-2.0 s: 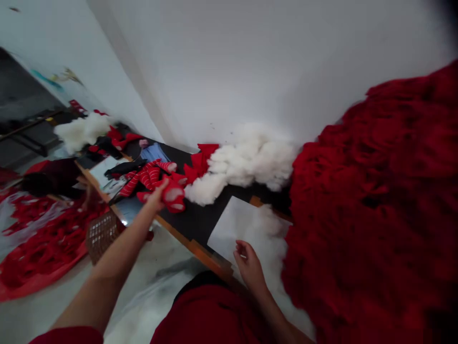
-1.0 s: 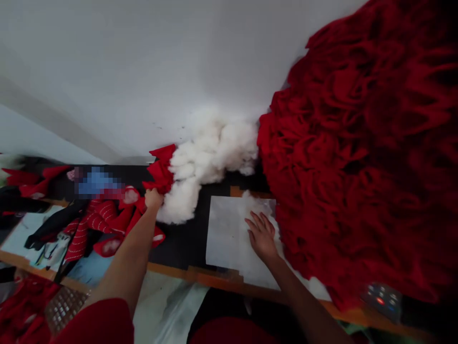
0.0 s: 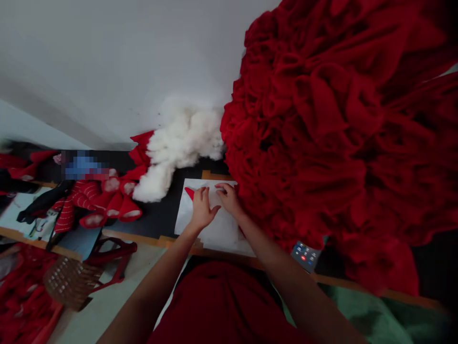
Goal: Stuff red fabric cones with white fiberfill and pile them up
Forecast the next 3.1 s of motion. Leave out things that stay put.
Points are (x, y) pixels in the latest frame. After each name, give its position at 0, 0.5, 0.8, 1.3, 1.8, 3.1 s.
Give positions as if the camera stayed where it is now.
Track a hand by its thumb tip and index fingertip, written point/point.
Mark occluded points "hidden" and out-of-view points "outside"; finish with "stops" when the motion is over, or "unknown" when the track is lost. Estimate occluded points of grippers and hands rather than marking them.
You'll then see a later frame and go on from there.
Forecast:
red fabric cone: (192, 193) (198, 196) (202, 198) (217, 214) (219, 212) (218, 220)
white fiberfill tuft: (215, 196) (229, 208) (228, 210) (222, 218) hidden hidden
right hand: (219, 191)/(215, 188) (238, 210)/(235, 204) (237, 230)/(236, 225) (222, 218)/(221, 218) (227, 223)/(228, 219) (224, 218)/(223, 214)

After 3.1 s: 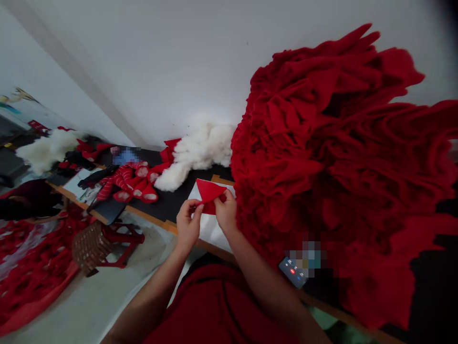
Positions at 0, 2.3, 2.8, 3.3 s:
red fabric cone: (209, 194) (210, 214) (209, 220) (213, 220)
left hand: (202, 205)/(201, 204) (197, 189)/(205, 187) (203, 191)/(208, 187) (206, 195)/(208, 189)

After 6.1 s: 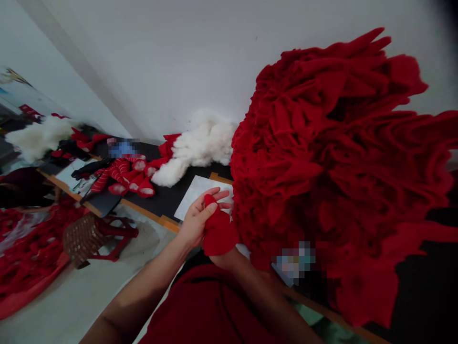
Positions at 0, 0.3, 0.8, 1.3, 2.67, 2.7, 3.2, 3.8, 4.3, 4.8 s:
red fabric cone: (218, 227) (220, 225) (204, 209) (183, 197) (200, 186) (198, 183) (206, 180) (210, 188) (213, 190) (213, 186)
white fiberfill tuft: hidden hidden (222, 198) (215, 205) (216, 195) (215, 197) (210, 189) (215, 192) (223, 198) hidden
left hand: (218, 203)/(219, 191) (208, 197)/(216, 192) (195, 196)/(205, 197) (171, 188)/(180, 186) (197, 176)/(201, 175) (197, 176)/(201, 175) (206, 173)/(212, 175) (210, 198)/(209, 193) (209, 192)/(210, 189) (221, 207)/(224, 201)

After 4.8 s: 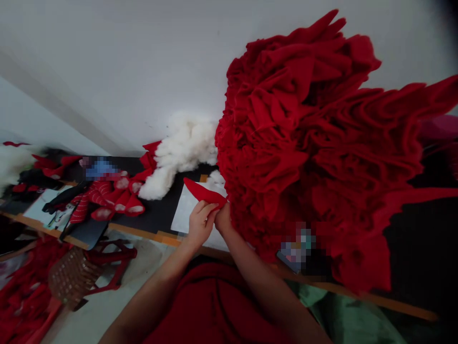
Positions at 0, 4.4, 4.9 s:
red fabric cone: (205, 194) (200, 213) (202, 209)
left hand: (217, 215)/(219, 208) (186, 194)/(198, 189) (189, 194)/(199, 191)
right hand: (209, 202)/(204, 202) (180, 201)/(185, 188) (195, 215)/(191, 197)

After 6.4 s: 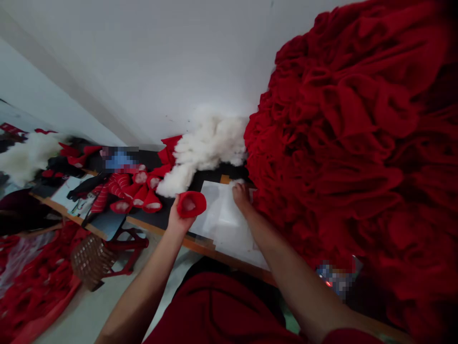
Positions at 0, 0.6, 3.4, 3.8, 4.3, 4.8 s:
red fabric cone: (191, 204) (222, 198) (223, 202) (233, 206) (243, 214) (240, 217)
white fiberfill tuft: hidden (233, 213) (226, 224) hidden hidden hidden
left hand: (180, 195)/(185, 193) (211, 186)/(227, 191) (219, 189)/(229, 191) (230, 204)/(229, 198) (236, 229)/(238, 222) (240, 230)/(237, 219)

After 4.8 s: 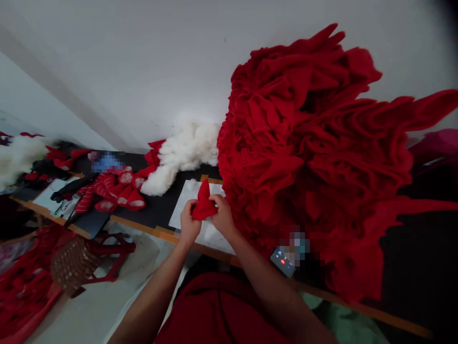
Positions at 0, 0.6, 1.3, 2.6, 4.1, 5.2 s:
red fabric cone: (204, 203) (204, 200) (209, 200) (208, 208) (209, 209) (209, 211)
right hand: (212, 209)/(207, 203) (211, 210)/(211, 199) (218, 208)/(217, 198) (216, 209)/(212, 201) (220, 211)/(216, 203) (220, 217)/(213, 204)

